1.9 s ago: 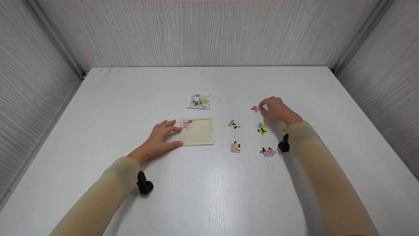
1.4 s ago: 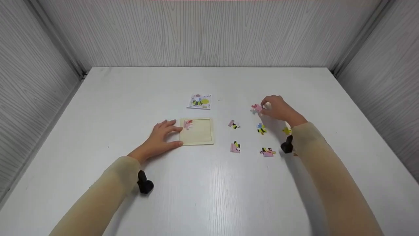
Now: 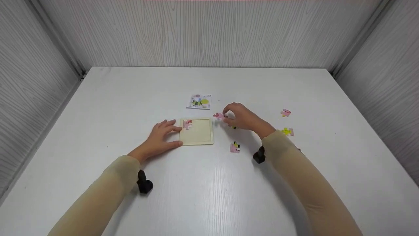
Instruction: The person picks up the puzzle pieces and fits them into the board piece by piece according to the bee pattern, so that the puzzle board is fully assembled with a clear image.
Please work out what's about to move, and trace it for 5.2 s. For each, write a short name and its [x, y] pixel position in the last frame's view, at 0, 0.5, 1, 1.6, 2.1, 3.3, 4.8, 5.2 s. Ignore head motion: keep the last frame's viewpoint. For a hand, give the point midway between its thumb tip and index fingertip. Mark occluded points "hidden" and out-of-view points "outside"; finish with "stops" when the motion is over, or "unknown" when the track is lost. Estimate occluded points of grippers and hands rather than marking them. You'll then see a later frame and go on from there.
pink edge puzzle piece with two tabs: [219, 116] [207, 117] [197, 121] stops
right hand: [221, 115] [209, 115] [199, 118] [197, 121] [196, 121] [193, 124] stops

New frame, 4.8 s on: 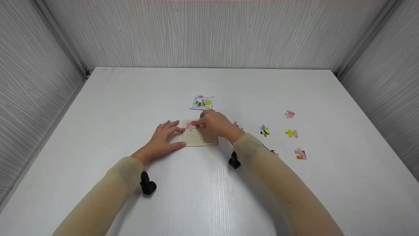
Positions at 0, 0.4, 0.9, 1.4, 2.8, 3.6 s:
right hand: [195, 124] [194, 124] [194, 123] [194, 126] [195, 123] [207, 117]

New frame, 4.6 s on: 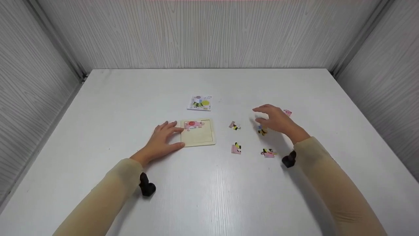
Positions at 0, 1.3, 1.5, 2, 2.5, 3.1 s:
pink corner puzzle piece with yellow tab: [287, 113] [286, 114] [286, 114] [285, 114] [286, 114] [265, 115]
right hand: [252, 113] [286, 111] [285, 112] [285, 113] [285, 112] [263, 114]

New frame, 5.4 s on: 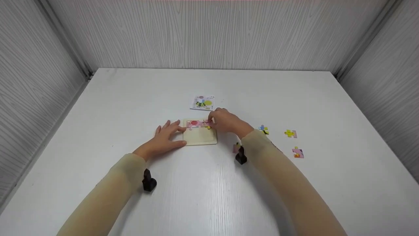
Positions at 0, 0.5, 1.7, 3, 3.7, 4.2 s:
right hand: [207, 121] [205, 120] [207, 119] [235, 122] stops

